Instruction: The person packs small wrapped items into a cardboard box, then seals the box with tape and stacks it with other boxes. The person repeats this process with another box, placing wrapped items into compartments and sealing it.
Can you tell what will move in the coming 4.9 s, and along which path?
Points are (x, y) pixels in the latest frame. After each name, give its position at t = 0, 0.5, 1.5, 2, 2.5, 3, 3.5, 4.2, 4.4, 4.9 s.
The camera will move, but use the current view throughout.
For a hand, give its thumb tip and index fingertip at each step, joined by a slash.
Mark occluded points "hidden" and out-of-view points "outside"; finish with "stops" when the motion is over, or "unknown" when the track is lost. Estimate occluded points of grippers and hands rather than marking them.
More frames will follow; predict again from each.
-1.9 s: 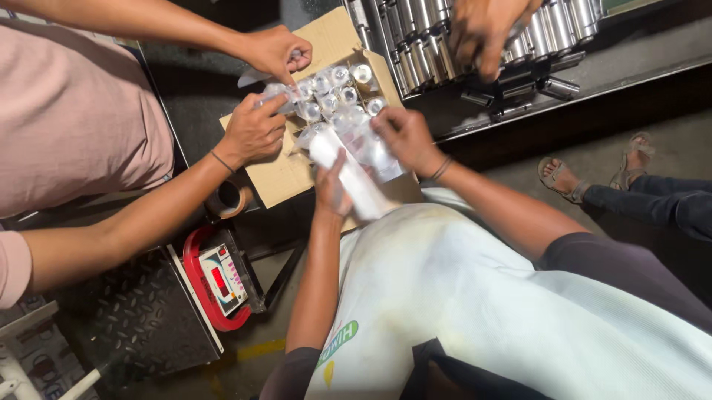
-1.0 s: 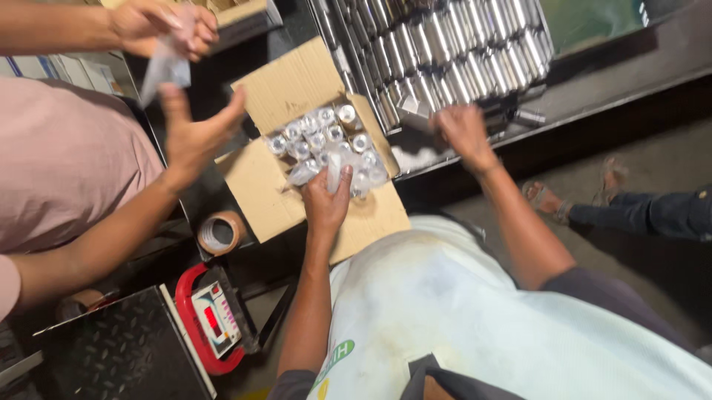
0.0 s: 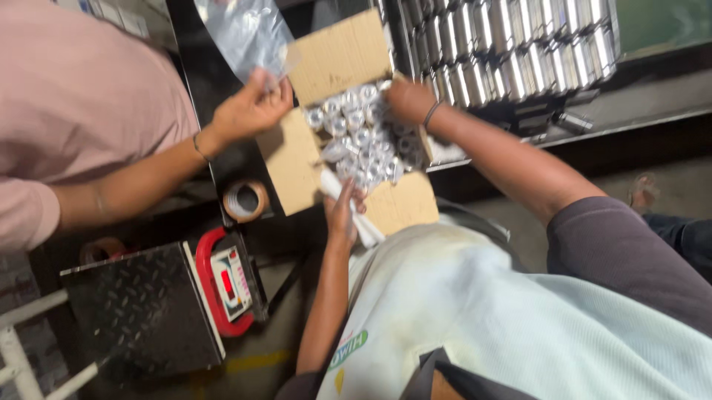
bundle of plastic bags: (350, 207) (346, 202) (360, 166) (391, 172) (329, 230) (361, 198) (358, 162) (390, 158) (349, 184) (329, 233)
steel cylinder: hidden hidden (531, 65) (403, 149) (339, 167) hidden hidden hidden hidden hidden
steel cylinder: hidden hidden hidden hidden hidden hidden (453, 126) (414, 157) (383, 180) (336, 148)
clear plastic bag: hidden hidden hidden hidden hidden (365, 168) (383, 168) (354, 148) (386, 182) hidden
left hand: (351, 179)/(350, 182) (352, 182)/(352, 176) (373, 164)/(368, 167) (392, 171)/(396, 161) (325, 205)/(329, 209) (343, 176)/(343, 163) (374, 164)/(368, 163) (396, 153)/(391, 145) (353, 162)/(359, 160) (326, 204)/(334, 211)
right hand: (389, 113)/(388, 99) (376, 123)/(379, 107) (500, 94)/(526, 85) (410, 170)/(407, 158) (339, 180)/(331, 166) (365, 161)/(369, 157) (458, 136)/(466, 107) (421, 161)/(423, 153) (389, 164)/(382, 163) (330, 151)/(327, 142)

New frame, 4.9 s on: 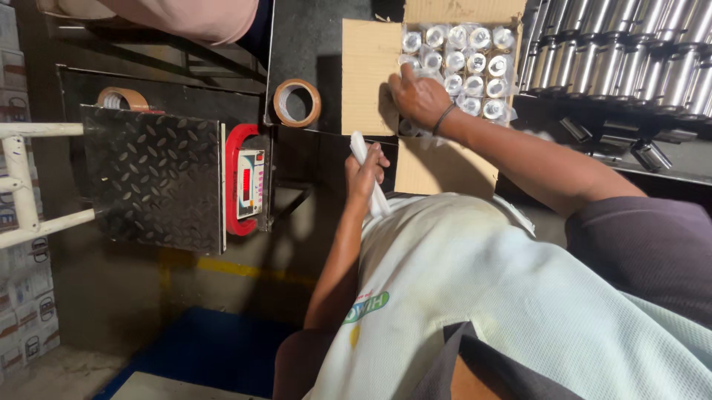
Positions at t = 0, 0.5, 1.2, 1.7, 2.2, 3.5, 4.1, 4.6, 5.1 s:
white cardboard box with blue print: (454, 84) (454, 84) (449, 92) (418, 121) (414, 124) (423, 122) stops
brown tape roll: (296, 103) (296, 103) (296, 103) (296, 103) (296, 103) (444, 101) (448, 106) (448, 108) (422, 114)
bundle of plastic bags: (368, 174) (369, 151) (402, 142) (345, 98) (392, 124) (400, 147) (399, 148) (405, 150) (406, 151)
left hand: (378, 144)/(381, 155) (381, 144)/(380, 149) (410, 140)/(401, 133) (385, 124)/(328, 72) (409, 121)/(423, 88) (428, 147)/(419, 112) (427, 147)/(427, 115) (423, 147)/(426, 116) (439, 148)/(410, 127)
right hand: (399, 91)/(400, 81) (409, 85)/(409, 73) (518, 153)/(501, 162) (464, 93)/(481, 57) (460, 140)/(474, 118) (451, 120)/(460, 100) (464, 128)/(479, 111) (483, 93)/(478, 80) (427, 47)/(436, 42)

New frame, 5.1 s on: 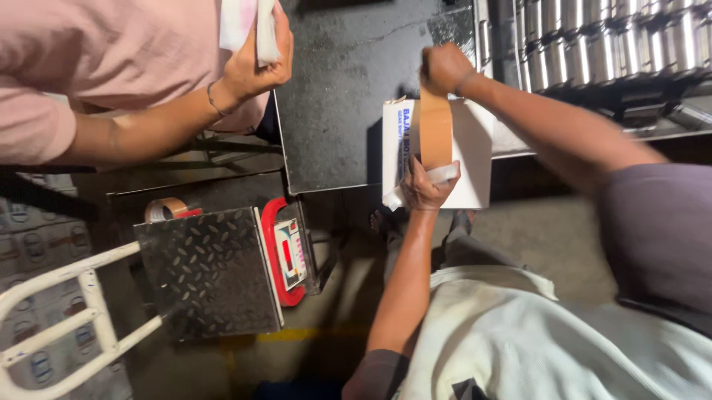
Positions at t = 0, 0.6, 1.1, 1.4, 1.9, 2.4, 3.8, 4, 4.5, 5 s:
white cardboard box with blue print: (437, 153) (437, 153) (437, 153) (437, 153) (437, 153) (444, 156) (207, 296) (243, 296) outside outside
brown tape roll: (434, 144) (425, 234) (435, 216) (433, 221) (335, 160) (335, 149) stops
bundle of plastic bags: (428, 181) (427, 237) (421, 234) (390, 220) (383, 237) (394, 238) (202, 294) (311, 310) (561, 347) (670, 321)
left hand: (459, 170)/(425, 158) (444, 230)/(423, 221) (443, 209)/(434, 209) (401, 225)/(399, 221) (379, 201)/(385, 206) (395, 211)/(404, 209) (201, 286)/(209, 279) (274, 288)/(278, 279) (545, 346)/(533, 338) (666, 342)/(649, 338)
right hand: (418, 82)/(425, 75) (382, 119)/(395, 101) (436, 210)/(433, 214) (417, 199)/(418, 206) (332, 195)/(329, 184) (478, 100)/(463, 103) (186, 189)/(195, 212) (206, 203)/(212, 223) outside outside

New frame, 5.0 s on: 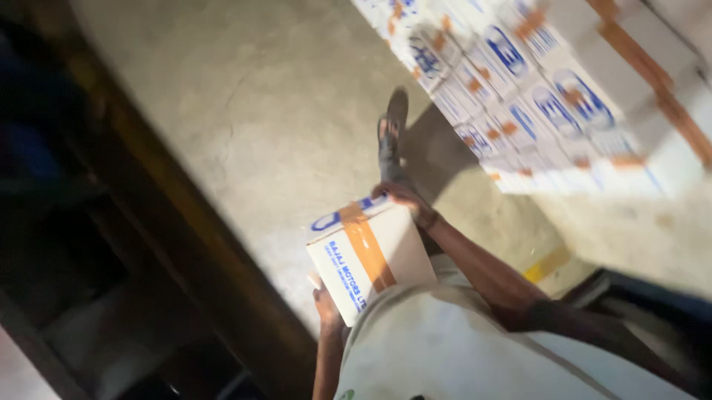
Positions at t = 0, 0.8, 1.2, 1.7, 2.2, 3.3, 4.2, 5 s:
white cardboard box with blue print: (369, 253) outside hidden hidden hidden hidden hidden hidden
bundle of plastic bags: (316, 282) (480, 31) (395, 126) (478, 354) outside outside outside outside
left hand: (335, 275)/(341, 274) (487, 6)/(479, 2) (409, 119)/(406, 121) (449, 368)/(442, 360) outside outside outside outside
right hand: (385, 197)/(374, 197) outside outside (369, 237)/(371, 231) outside outside outside outside

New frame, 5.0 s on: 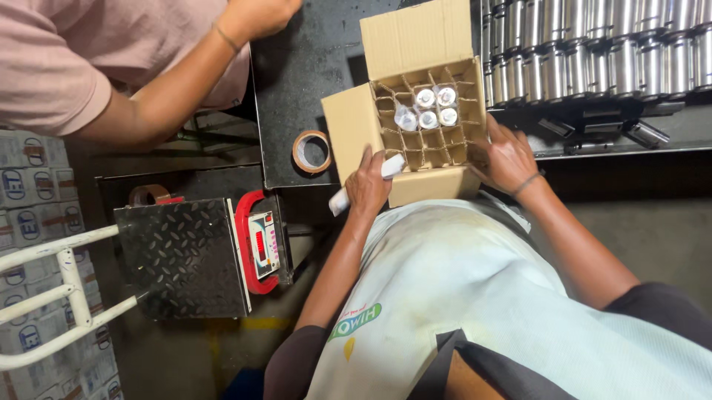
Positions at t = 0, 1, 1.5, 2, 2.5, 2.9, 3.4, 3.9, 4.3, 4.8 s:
bundle of plastic bags: (367, 184) (430, 174) (446, 129) (432, 135) (446, 150) (389, 194) (407, 167) (415, 143) (472, 162) (371, 202)
steel cylinder: hidden hidden hidden (585, 78) (471, 157) (408, 177) (407, 176) stops
steel cylinder: hidden hidden hidden hidden hidden hidden hidden (598, 71) (478, 166) (392, 170)
clear plastic bag: hidden hidden (470, 163) (460, 141) (462, 164) hidden hidden hidden hidden hidden
clear plastic bag: hidden hidden hidden hidden hidden hidden (452, 161) (450, 149) (434, 141) hidden
left hand: (392, 170)/(384, 148) (424, 146)/(429, 137) (461, 139)/(458, 135) (444, 134)/(436, 137) (454, 150)/(456, 145) (403, 174)/(391, 153) (438, 147)/(433, 138) (431, 145)/(421, 146) (457, 159)/(459, 146) (363, 173)/(366, 174)
right hand: (464, 162)/(470, 144) (443, 148)/(449, 145) (490, 148)/(499, 135) (526, 98)/(562, 89) (484, 160)/(475, 147) (425, 196)/(420, 159) (460, 149)/(466, 145) (561, 95)/(587, 98) (473, 156)/(472, 138) (395, 181)/(380, 170)

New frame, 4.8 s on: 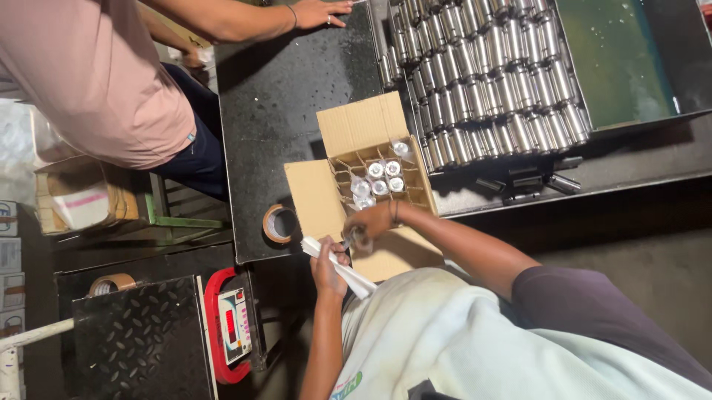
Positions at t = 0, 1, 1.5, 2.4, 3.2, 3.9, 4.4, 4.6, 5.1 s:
bundle of plastic bags: (338, 268) (381, 220) (381, 226) (401, 226) (351, 247) (338, 252) (338, 235) (338, 231) (337, 257)
steel cylinder: hidden (428, 202) (411, 207) (413, 196) (352, 220) stops
clear plastic bag: hidden (406, 217) (393, 208) (405, 197) hidden hidden hidden hidden hidden
left hand: (328, 240)/(332, 241) (389, 216)/(384, 215) (380, 216)/(376, 214) (398, 226)/(401, 209) (369, 254)/(333, 225) (354, 246)/(333, 229) (348, 232)/(328, 221) (352, 228)/(333, 218) (344, 235)/(340, 226)
right hand: (359, 245)/(345, 237) (424, 201)/(418, 181) (406, 204)/(400, 184) (431, 199)/(426, 212) (351, 220)/(346, 210) (356, 209)/(351, 201) (398, 183)/(399, 174) (389, 131)/(389, 134) (385, 105)/(383, 108)

